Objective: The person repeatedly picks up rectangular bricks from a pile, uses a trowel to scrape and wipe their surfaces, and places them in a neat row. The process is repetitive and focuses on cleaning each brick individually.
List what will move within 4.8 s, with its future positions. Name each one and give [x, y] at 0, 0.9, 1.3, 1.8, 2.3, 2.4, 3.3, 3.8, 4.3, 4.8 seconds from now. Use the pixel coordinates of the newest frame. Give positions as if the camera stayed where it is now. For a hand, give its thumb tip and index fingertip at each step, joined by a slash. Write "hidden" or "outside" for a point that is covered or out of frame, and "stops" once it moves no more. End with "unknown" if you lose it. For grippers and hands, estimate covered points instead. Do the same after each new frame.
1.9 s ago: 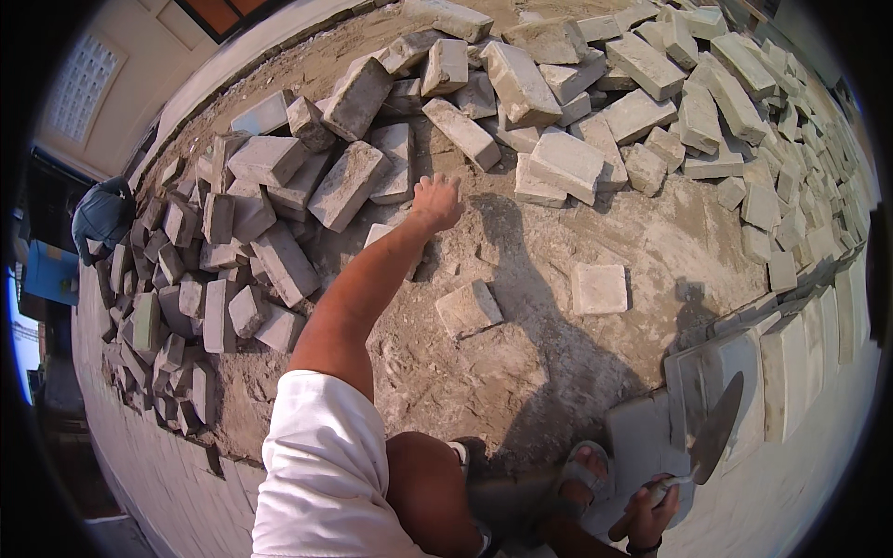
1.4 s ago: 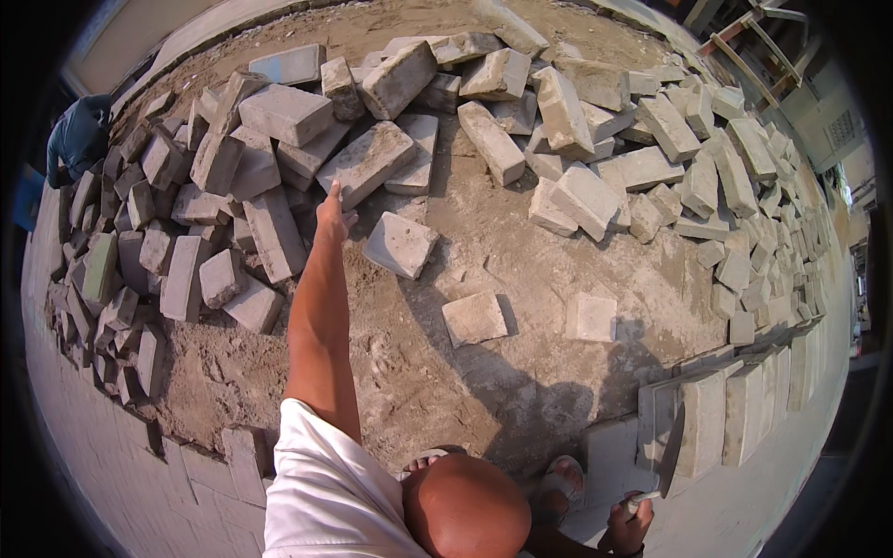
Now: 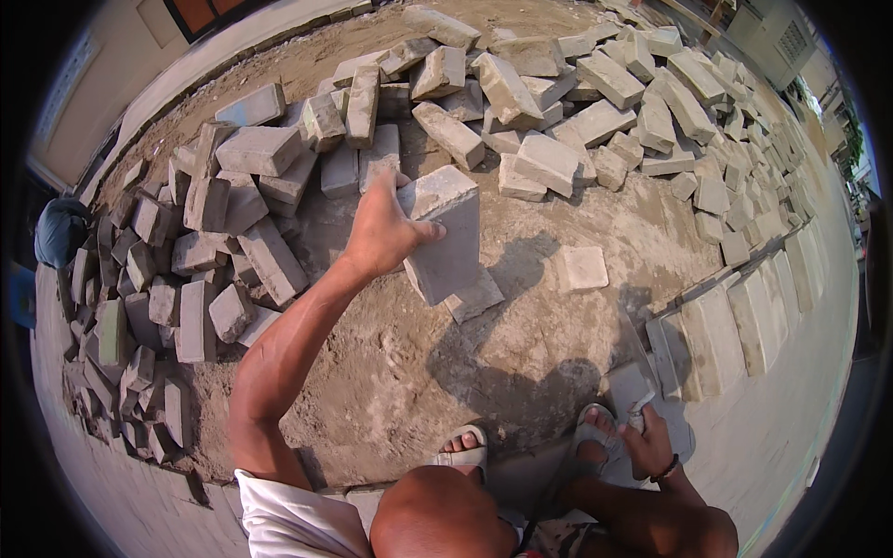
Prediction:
steel trowel with wooden handle: [642, 379] [458, 357] [462, 335] [470, 318] [460, 352] [492, 308] [482, 314] [503, 292] [465, 308] [486, 306]
gray rectangular paving brick: [442, 234] [433, 306] [433, 311] [437, 312] [438, 308] [437, 313] [419, 343] [413, 345] [412, 348] [420, 336]
left hand: [434, 233]/[404, 192] [420, 360]/[379, 317] [428, 360]/[385, 326] [436, 358]/[396, 329] [431, 355]/[395, 328] [431, 354]/[394, 330] [425, 388]/[385, 359] [389, 402]/[365, 374] [396, 401]/[366, 370] [444, 360]/[414, 313]
right hand: [622, 427]/[630, 411] [498, 405]/[509, 384] [502, 385]/[515, 368] [505, 374]/[516, 357] [501, 405]/[514, 386] [510, 374]/[523, 358] [519, 367]/[529, 353] [516, 358]/[525, 350] [493, 360]/[500, 352] [495, 353]/[503, 351]

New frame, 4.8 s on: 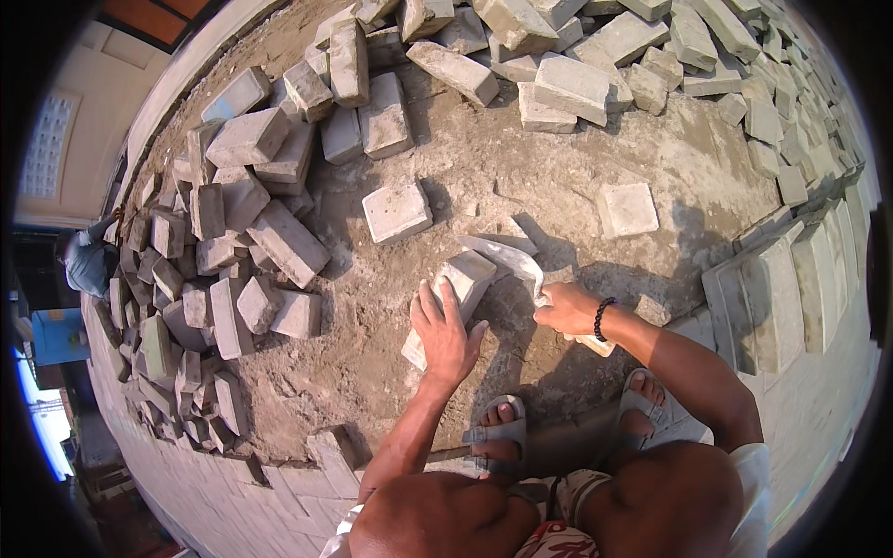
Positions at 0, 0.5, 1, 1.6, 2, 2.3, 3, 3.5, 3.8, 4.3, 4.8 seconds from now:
steel trowel with wooden handle: [520, 265] [494, 262] [500, 247] [525, 272] [586, 222] [572, 212] [517, 264] [553, 243] [532, 247] [539, 256] [539, 271]
gray rectangular paving brick: [452, 303] [450, 304] [448, 306] [448, 296] [458, 256] [474, 242] [462, 266] [452, 277] [450, 284] [450, 278] [456, 273]
right hand: [533, 321]/[544, 315] [520, 317]/[530, 310] [527, 314]/[534, 300] [540, 326]/[547, 315] [574, 296]/[579, 293] [570, 303]/[570, 289] [542, 334]/[552, 315] [563, 310]/[575, 293] [553, 314]/[565, 300] [556, 322]/[569, 305] [567, 347]/[580, 330]

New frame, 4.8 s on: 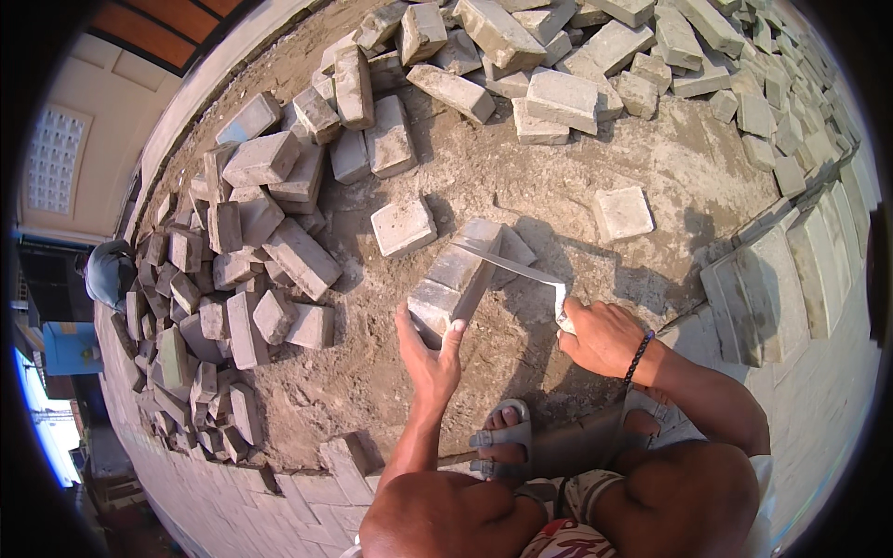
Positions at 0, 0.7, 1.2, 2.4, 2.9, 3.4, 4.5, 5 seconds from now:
steel trowel with wooden handle: [533, 273] [532, 253] [510, 313] [524, 242] [516, 269] [539, 254] [519, 267] [503, 284]
gray rectangular paving brick: [455, 279] [445, 280] [436, 272] [432, 278] [430, 293] [463, 313] [465, 303] [462, 304]
left hand: [458, 320]/[410, 298] [446, 311]/[394, 292] [422, 297]/[378, 284] [411, 295]/[370, 290] [415, 325]/[387, 314] [432, 349]/[425, 326] [483, 333]/[438, 285] [483, 334]/[438, 284]
right hand: [562, 345]/[575, 329] [560, 316]/[573, 302] [550, 352]/[553, 335] [549, 290]/[556, 273] [523, 327]/[533, 315] [548, 317]/[556, 314] [535, 321]/[542, 312] [530, 330]/[538, 320]

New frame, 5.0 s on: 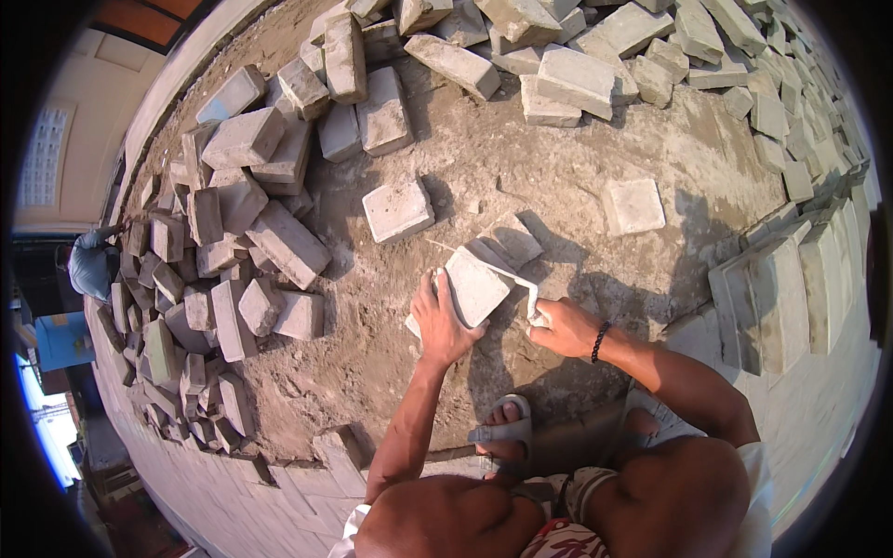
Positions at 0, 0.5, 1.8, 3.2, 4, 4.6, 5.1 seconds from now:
steel trowel with wooden handle: [508, 275] [541, 269] [602, 299] [650, 415] [675, 399] [665, 362] [667, 372]
gray rectangular paving brick: [462, 293] [472, 303] [487, 344] [768, 293] [738, 312] stops
dirty brownish-gray paving brick: [204, 218] [204, 218] [204, 218] [204, 218] [204, 218] [207, 214] [200, 265]
left hand: [483, 324]/[437, 272] [479, 356]/[447, 282] [448, 344]/[481, 318] [781, 326]/[816, 331] [473, 344]/[470, 306] [204, 217]/[227, 209] [216, 262]/[224, 264]
right hand: [535, 326]/[543, 315] [563, 331]/[568, 316] [606, 378]/[614, 359] [641, 454]/[651, 448] [658, 420]/[665, 407] [650, 409]/[654, 384] [650, 419]/[656, 386]

